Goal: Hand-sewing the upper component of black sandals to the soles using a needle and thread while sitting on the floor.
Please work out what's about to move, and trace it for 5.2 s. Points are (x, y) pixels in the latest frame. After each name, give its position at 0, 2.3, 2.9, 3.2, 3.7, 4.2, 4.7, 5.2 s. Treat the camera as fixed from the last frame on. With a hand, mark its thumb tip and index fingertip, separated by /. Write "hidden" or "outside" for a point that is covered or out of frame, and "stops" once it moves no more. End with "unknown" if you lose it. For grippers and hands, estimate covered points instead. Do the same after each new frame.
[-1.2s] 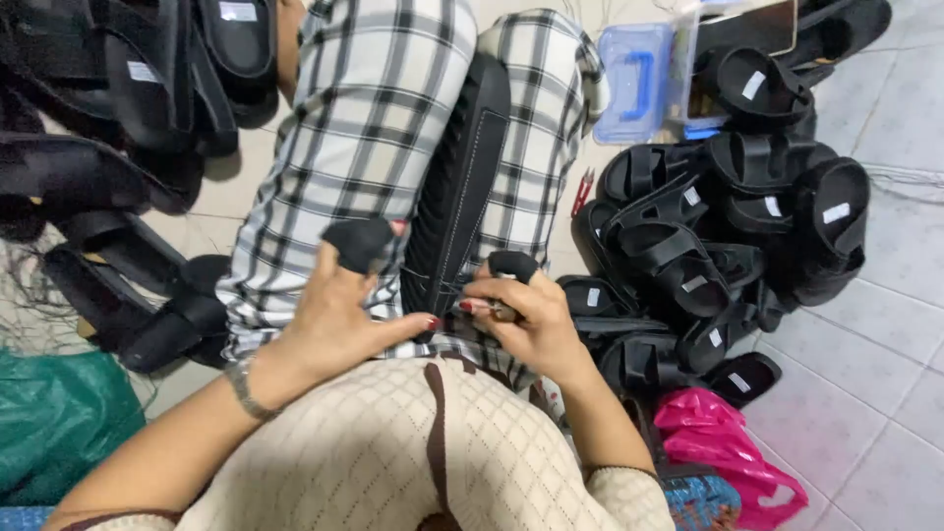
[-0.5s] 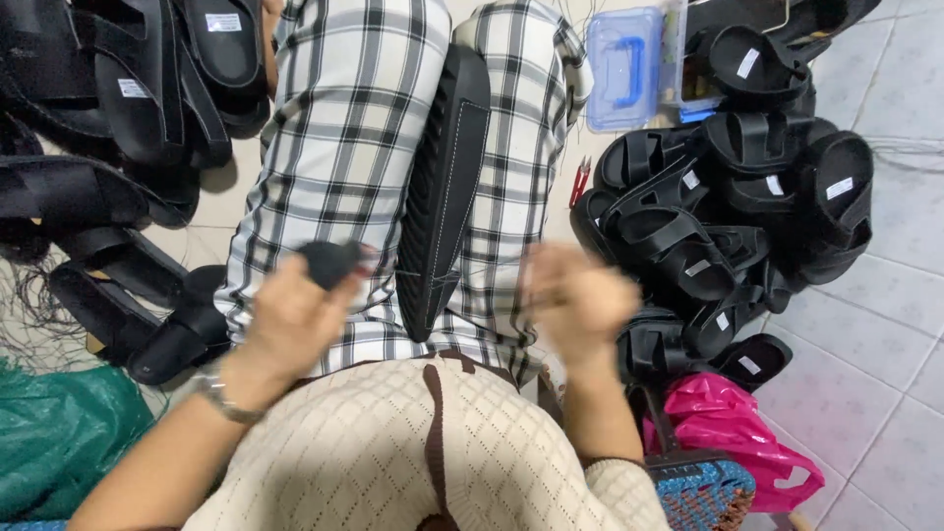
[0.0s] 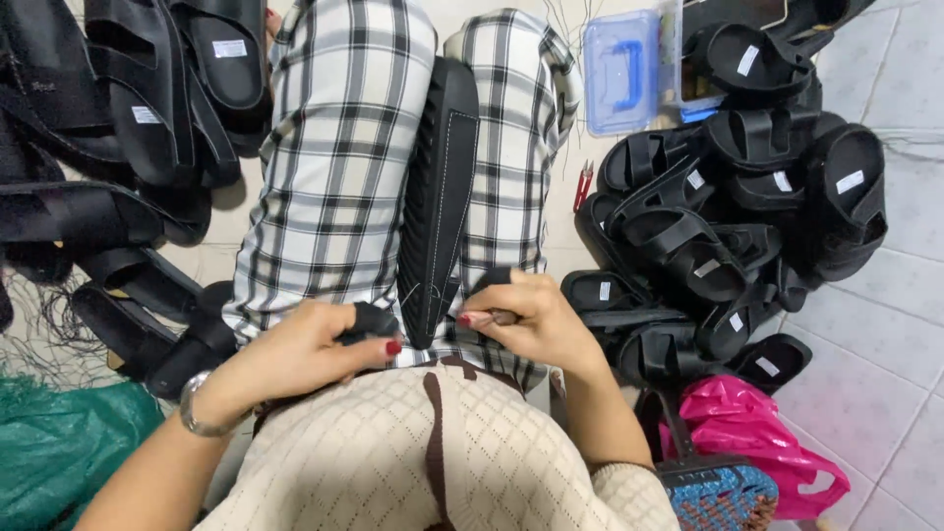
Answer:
black sandal with white side stitching: (440, 199) (440, 199) (440, 199) (440, 199) (440, 199) (458, 208) (447, 199) (445, 199)
wooden-handled sewing awl: (497, 316) (412, 249) (491, 205) (487, 201) (482, 236) (466, 272) (464, 268) (451, 276)
thin sewing thread: (432, 295) (394, 264) (502, 245) (505, 238) (407, 260) (416, 280) stops
black slide sandal: hidden (136, 254) (198, 255) (196, 255) hidden hidden hidden hidden
left hand: (381, 351)/(373, 356) (13, 202)/outside (256, 256)/(242, 262) (277, 252)/(266, 269) (84, 241)/(12, 196) (403, 317)/(412, 182) (424, 307)/(417, 187) (422, 310)/(418, 188)
right hand: (470, 312)/(465, 316) (430, 264)/(392, 242) (503, 224)/(490, 196) (498, 218)/(487, 190) (500, 258)/(465, 219) (485, 287)/(444, 258) (493, 291)/(443, 246) (472, 292)/(435, 253)

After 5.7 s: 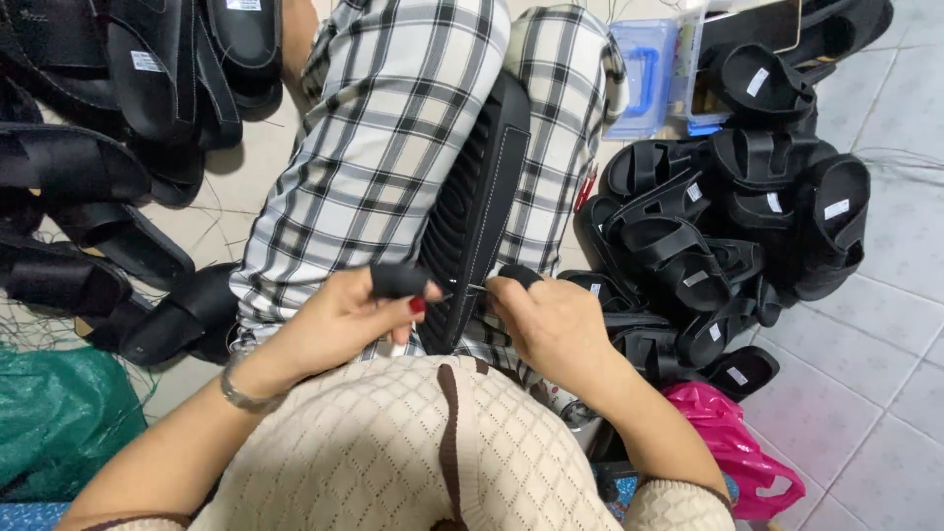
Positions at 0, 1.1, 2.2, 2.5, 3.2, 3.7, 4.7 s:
wooden-handled sewing awl: (494, 292) (556, 328) (622, 293) (560, 311) (591, 268) (508, 293) (495, 292)
thin sewing thread: (440, 289) (483, 303) (458, 285) (481, 302) (463, 289) (461, 290) (436, 291)
left hand: (417, 309)/(431, 289) (467, 334)/(462, 242) (370, 265)/(367, 213) (420, 324)/(458, 312) (181, 183)/(117, 194) (441, 335)/(464, 201) (420, 295)/(405, 283)
right hand: (498, 301)/(489, 283) (535, 353)/(519, 351) (598, 272)/(604, 253) (513, 320)/(512, 332) (588, 280)/(568, 241) (520, 311)/(488, 279) (498, 305)/(495, 272)

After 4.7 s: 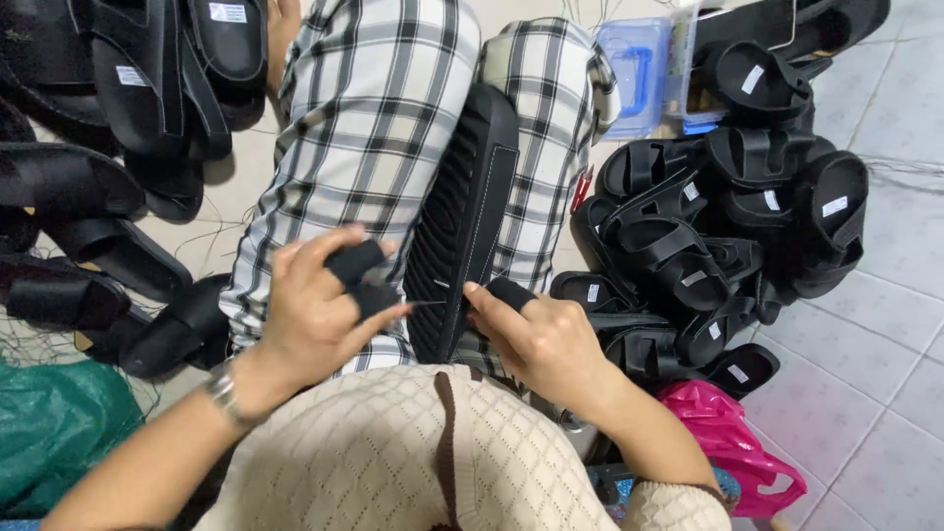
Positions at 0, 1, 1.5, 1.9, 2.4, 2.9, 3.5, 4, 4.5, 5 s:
wooden-handled sewing awl: (479, 302) (532, 326) (516, 327) (732, 280) (557, 308) (615, 220) (499, 293) (486, 306) (481, 289) (530, 339)
thin sewing thread: (420, 302) (450, 294) (476, 293) (463, 298) (477, 308) (450, 285) (443, 296) (443, 296) (434, 298) (457, 292)
left hand: (404, 306)/(389, 295) (437, 346)/(403, 226) (451, 353)/(442, 239) (180, 224)/(146, 224) (425, 329)/(454, 280) (260, 320)/(256, 332) (425, 338)/(448, 194) (442, 328)/(454, 212) (403, 329)/(424, 305) (444, 327)/(426, 264)
right hand: (483, 314)/(478, 282) (494, 326)/(507, 289) (529, 307)/(512, 291) (730, 272)/(762, 232) (515, 328)/(516, 332) (591, 220)/(616, 179) (514, 309)/(480, 277) (502, 327)/(469, 278) (497, 308)/(490, 291) (555, 369)/(507, 288)

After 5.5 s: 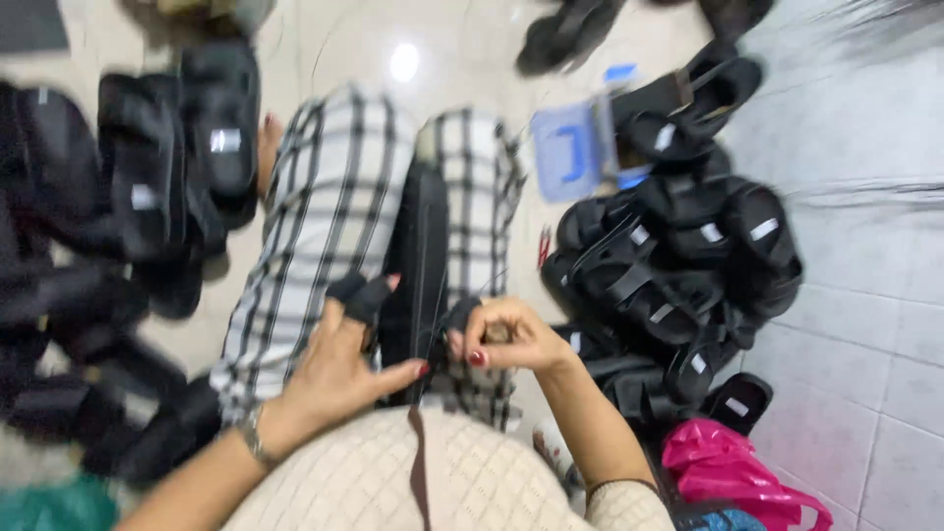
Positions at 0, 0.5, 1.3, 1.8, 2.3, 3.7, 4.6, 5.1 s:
wooden-handled sewing awl: (497, 333) (516, 309) (497, 304) (539, 290) (452, 323) (439, 328) (489, 351) (457, 338)
thin sewing thread: (431, 327) (414, 330) (428, 337) (416, 330) (403, 325) (399, 329) (415, 326) (417, 336)
left hand: (413, 371)/(391, 281) (346, 347)/(353, 326) (398, 344)/(374, 309) (193, 299)/(156, 340) (395, 377)/(393, 247) (419, 378)/(398, 352) (397, 371)/(363, 290) (418, 367)/(382, 278)
right hand: (472, 360)/(476, 358) (472, 323)/(484, 299) (468, 315)/(462, 321) (540, 297)/(514, 260) (469, 339)/(432, 310) (445, 333)/(427, 317) (462, 365)/(464, 318) (428, 352)/(427, 343)

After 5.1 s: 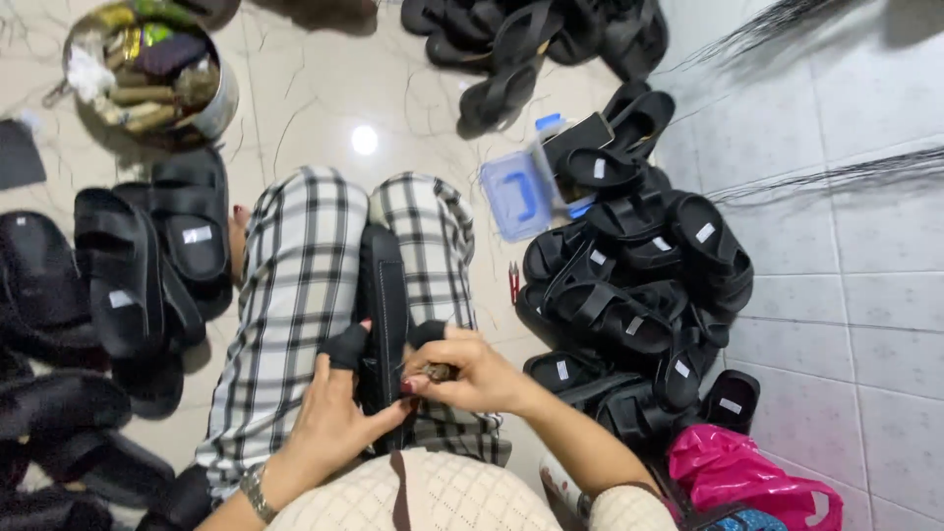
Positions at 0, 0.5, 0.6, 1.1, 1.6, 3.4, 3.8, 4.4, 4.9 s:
black sandal with white side stitching: (383, 332) (390, 333) (387, 332) (380, 323) (380, 323) (380, 323) (380, 323) (379, 309) (372, 316)
wooden-handled sewing awl: (437, 372) (463, 373) (454, 372) (586, 291) (453, 341) (423, 351) (421, 342) (402, 349) (409, 348)
thin sewing thread: (400, 375) (410, 368) (407, 364) (389, 354) (379, 372) hidden (357, 369) (365, 357) (358, 357)
left hand: (405, 407)/(361, 324) (408, 406)/(369, 323) (404, 406)/(373, 321) (147, 351)/(117, 357) (336, 386)/(349, 328) unknown
right hand: (410, 389)/(409, 380) (472, 385)/(476, 377) (467, 366)/(470, 358) (591, 292)/(590, 257) (424, 362)/(428, 364) (439, 361)/(403, 346) (431, 356)/(388, 335) (418, 367)/(380, 336) (402, 352)/(401, 339)

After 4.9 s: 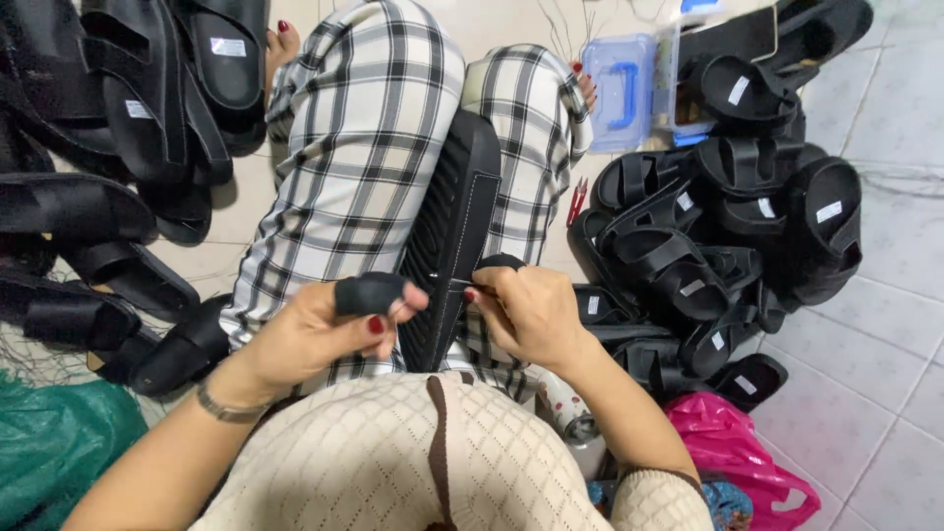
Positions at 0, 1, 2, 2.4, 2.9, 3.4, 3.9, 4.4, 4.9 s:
wooden-handled sewing awl: (484, 289) (531, 302) (549, 298) (604, 308) (597, 224) (500, 286) (508, 282) (484, 287) (490, 272)
thin sewing thread: (428, 289) (457, 288) (457, 281) (487, 319) (473, 273) (430, 282) (430, 282) (430, 282) (432, 270)
left hand: (396, 327)/(409, 311) (447, 329)/(432, 232) (333, 265)/(321, 231) (394, 341)/(426, 303) (410, 344)/(367, 366) (355, 269)/(329, 153) (432, 325)/(446, 190) (438, 324)/(455, 199) (393, 312)/(396, 313)
right hand: (474, 291)/(477, 277) (493, 321)/(496, 319) (542, 304)/(538, 240) (576, 338)/(570, 337) (579, 205)/(578, 222) (507, 298)/(480, 265) (520, 307)/(471, 263) (498, 308)/(465, 268) (483, 276)/(484, 263)

